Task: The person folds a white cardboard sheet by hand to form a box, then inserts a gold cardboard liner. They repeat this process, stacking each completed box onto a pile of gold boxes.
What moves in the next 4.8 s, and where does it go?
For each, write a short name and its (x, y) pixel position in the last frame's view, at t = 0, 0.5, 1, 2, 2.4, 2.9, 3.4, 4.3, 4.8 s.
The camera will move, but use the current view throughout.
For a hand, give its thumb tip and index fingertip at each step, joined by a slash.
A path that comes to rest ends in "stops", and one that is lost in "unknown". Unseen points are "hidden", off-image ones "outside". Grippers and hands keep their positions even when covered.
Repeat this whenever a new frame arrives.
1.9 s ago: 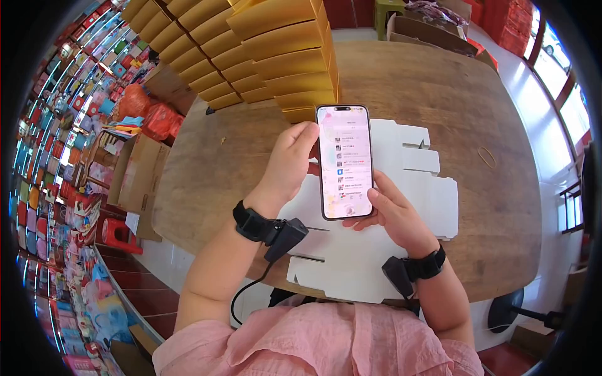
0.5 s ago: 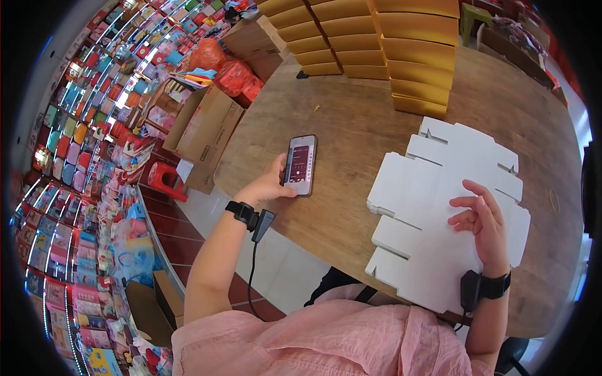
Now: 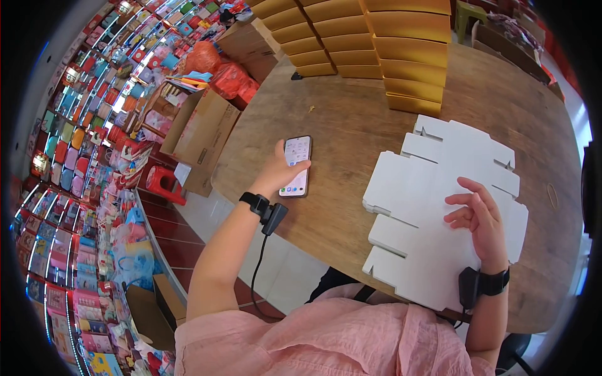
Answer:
white and gold cardboard box blank: (442, 207) (442, 207) (442, 207) (444, 205) (445, 205) (443, 207) (443, 207) (502, 239) (467, 205)
left hand: (303, 161)/(277, 139) (304, 162)/(287, 126) (393, 265)/(413, 229) (427, 234)/(423, 226) (423, 239)/(423, 229) (418, 258)/(437, 248) (422, 260)/(436, 248) (453, 232)/(465, 230) (466, 285)/(513, 232)
right hand: (476, 192)/(459, 181) (480, 191)/(464, 179) (457, 284)/(460, 262) (465, 257)/(477, 251) (465, 259)/(475, 260) (459, 279)/(463, 266) (460, 276)/(463, 263) (493, 333)/(487, 313) (495, 287)/(477, 273)

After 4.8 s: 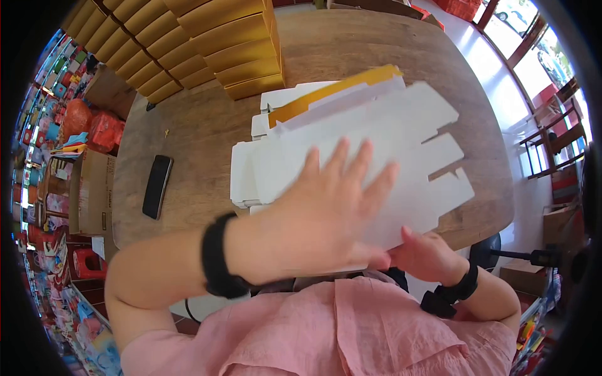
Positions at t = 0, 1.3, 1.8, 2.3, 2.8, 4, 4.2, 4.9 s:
white and gold cardboard box blank: (353, 155) (327, 164) (331, 162) (332, 161) (329, 145) (322, 169) stops
left hand: (367, 238)/(392, 162) (322, 216)/(323, 194) (317, 232)/(327, 217) (320, 235)/(327, 219) (317, 180)/(320, 160) (280, 229)/(291, 181) (276, 212)/(292, 178) (307, 211)/(304, 206)
right hand: (410, 222)/(381, 217) (367, 209)/(376, 200) (371, 231)/(366, 217) (371, 231)/(368, 219) (363, 185)/(345, 162) (395, 216)/(386, 171) (397, 201)/(382, 181) (361, 202)/(364, 207)

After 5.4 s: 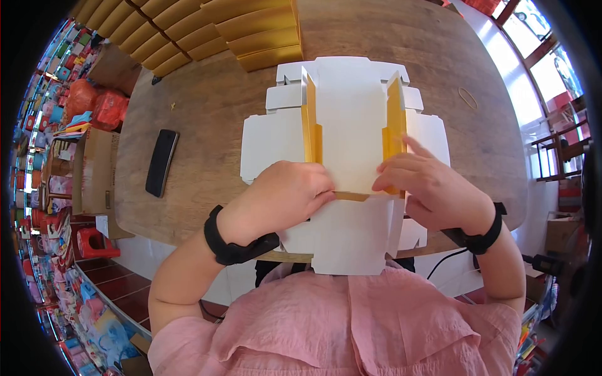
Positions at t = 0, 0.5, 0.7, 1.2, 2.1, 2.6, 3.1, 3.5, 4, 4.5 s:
white and gold cardboard box blank: (351, 150) (353, 159) (352, 161) (349, 173) (346, 167) (346, 167) (346, 165) (371, 160) (344, 155) (344, 158)
left hand: (327, 198)/(330, 190) (325, 206)/(334, 197) (327, 206)/(333, 201) (319, 227)/(318, 221) (335, 232)/(339, 209) (338, 233)/(325, 217) (342, 233)/(325, 218) (310, 191)/(326, 176) (275, 169)/(306, 152) (291, 165)/(303, 156)
right hand: (403, 199)/(392, 197) (384, 210)/(384, 204) (389, 247)/(381, 240) (395, 233)/(392, 233) (394, 199)/(396, 160) (372, 225)/(384, 223) (370, 225)/(382, 224) (418, 180)/(411, 172) (396, 199)/(388, 170) (391, 203)/(376, 179)

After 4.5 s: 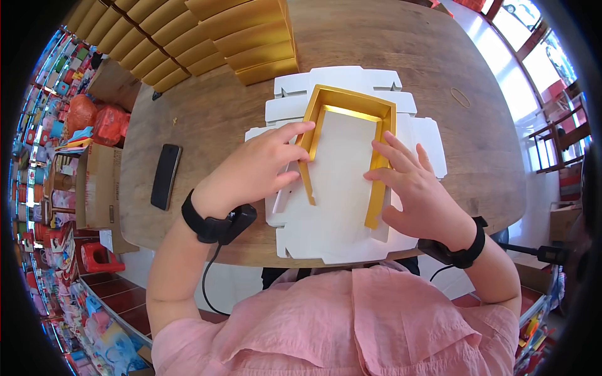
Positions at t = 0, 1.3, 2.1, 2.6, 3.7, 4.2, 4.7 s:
white and gold cardboard box blank: (342, 164) (353, 161) (350, 181) (347, 186) (349, 188) (349, 188) (346, 148)
left hand: (293, 173)/(304, 165) (323, 211)/(338, 189) (329, 223)/(318, 224) (327, 228)/(331, 197) (336, 244)/(325, 232) (353, 246)/(327, 231) (322, 223)/(324, 197)
right hand: (389, 205)/(374, 183) (383, 197)/(389, 195) (386, 236)/(396, 237) (382, 228)/(381, 201) (374, 234)/(390, 232) (375, 229)/(384, 234) (441, 214)/(447, 208)

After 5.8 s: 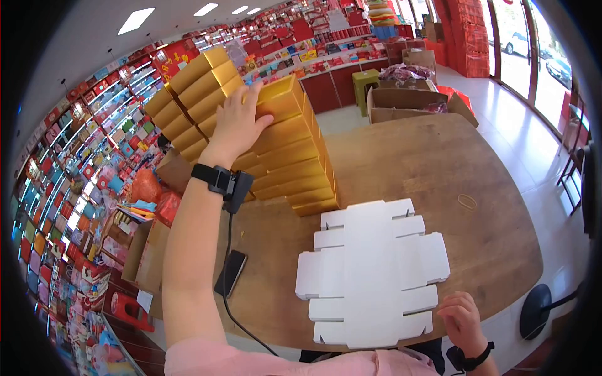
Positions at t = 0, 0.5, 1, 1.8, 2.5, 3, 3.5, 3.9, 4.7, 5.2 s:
white and gold cardboard box blank: (372, 270) (372, 270) (365, 274) (368, 269) (367, 268) (368, 265) (366, 259) (394, 260) (369, 266) (368, 265)
left hand: (263, 112)/(257, 91) (354, 347)/(355, 322) (351, 335)/(352, 317) (359, 304)/(365, 289) (356, 316)/(364, 302) (355, 302)/(359, 292) (363, 274)/(364, 264) (336, 250)/(343, 247) (361, 307)/(362, 298) (359, 294)/(353, 295)
right hand: (445, 315)/(442, 315) (405, 330)/(398, 324) (398, 314)/(394, 309) (394, 295)/(402, 292) (392, 314)/(390, 303) (392, 299)/(391, 294) (392, 324)/(375, 314) (490, 233)/(460, 235) (400, 305)/(390, 279) (394, 295)/(406, 290)

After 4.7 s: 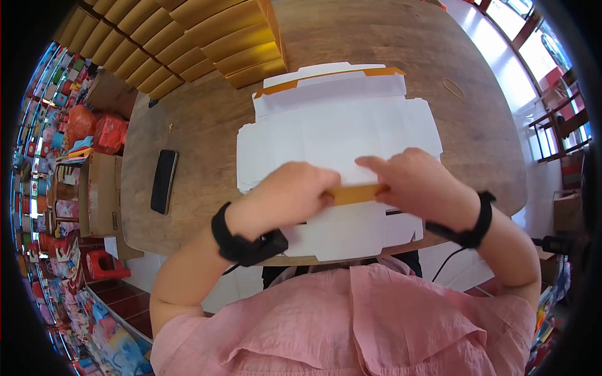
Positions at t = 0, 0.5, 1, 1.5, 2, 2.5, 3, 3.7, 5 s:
white and gold cardboard box blank: (339, 141) (337, 142) (336, 137) (337, 152) (335, 136) (384, 143) (341, 164) (332, 156) (340, 162)
left hand: (331, 204)/(330, 191) (325, 184)/(316, 185) (323, 197)/(333, 181) (325, 225)/(333, 205) (322, 178)/(322, 155) (305, 178)/(323, 165) (276, 230)/(289, 176) (304, 202)/(311, 197) (320, 207)/(319, 201)
right hand: (384, 201)/(369, 163) (375, 187)/(388, 181) (379, 196)/(378, 188) (382, 219)/(376, 205) (366, 170)/(348, 144) (416, 213)/(408, 192) (410, 228)/(407, 158) (379, 190)/(381, 187) (384, 204)/(384, 197)

